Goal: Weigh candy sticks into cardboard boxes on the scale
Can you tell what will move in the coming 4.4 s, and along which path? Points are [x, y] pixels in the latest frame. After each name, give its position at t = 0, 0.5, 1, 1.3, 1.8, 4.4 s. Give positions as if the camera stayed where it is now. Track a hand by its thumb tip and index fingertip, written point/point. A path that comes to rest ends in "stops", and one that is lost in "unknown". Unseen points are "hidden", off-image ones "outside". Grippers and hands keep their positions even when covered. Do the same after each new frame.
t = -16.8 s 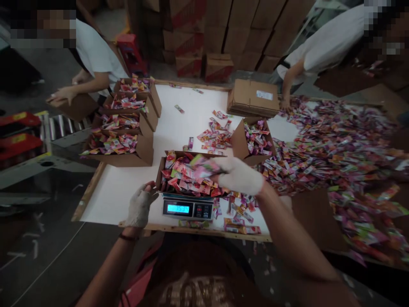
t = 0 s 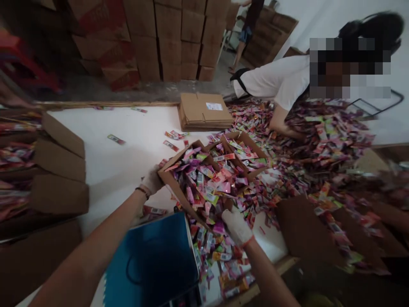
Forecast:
open cardboard box of candy sticks: [197, 183] [130, 302] outside stops
handful of pink candy sticks: hidden hidden hidden [131, 264] [260, 291] hidden
right hand: [218, 211]/[213, 209] [187, 246]/[178, 234] [156, 303]/[156, 245] [136, 293]/[135, 242] [273, 299]/[275, 297] [204, 290]/[193, 298]

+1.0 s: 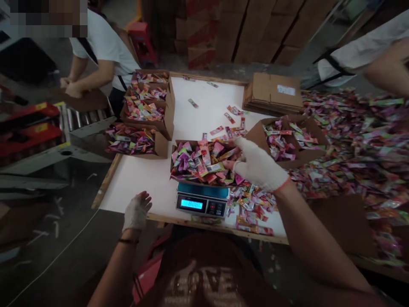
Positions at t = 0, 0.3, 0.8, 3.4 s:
handful of pink candy sticks: hidden [206, 153] [285, 169] hidden
left hand: [141, 194]/[145, 192] [143, 204]/[148, 201] [157, 199]/[160, 197] [165, 162]/[165, 159]
right hand: [223, 161]/[225, 145] [208, 163]/[208, 147] [291, 171]/[293, 173] [244, 174]/[234, 179]

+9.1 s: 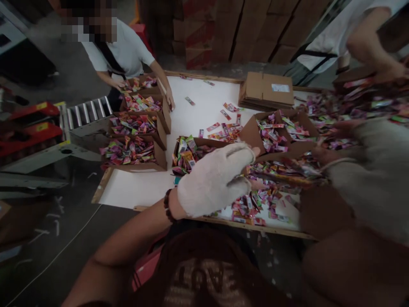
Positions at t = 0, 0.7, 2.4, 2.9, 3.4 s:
open cardboard box of candy sticks: [265, 135] [265, 135] hidden [248, 180] [196, 158]
left hand: [249, 172]/[255, 159] [156, 170]/[154, 167] [195, 138]/[196, 143] unknown
right hand: [315, 147]/[309, 141] [224, 149]/[226, 142] unknown

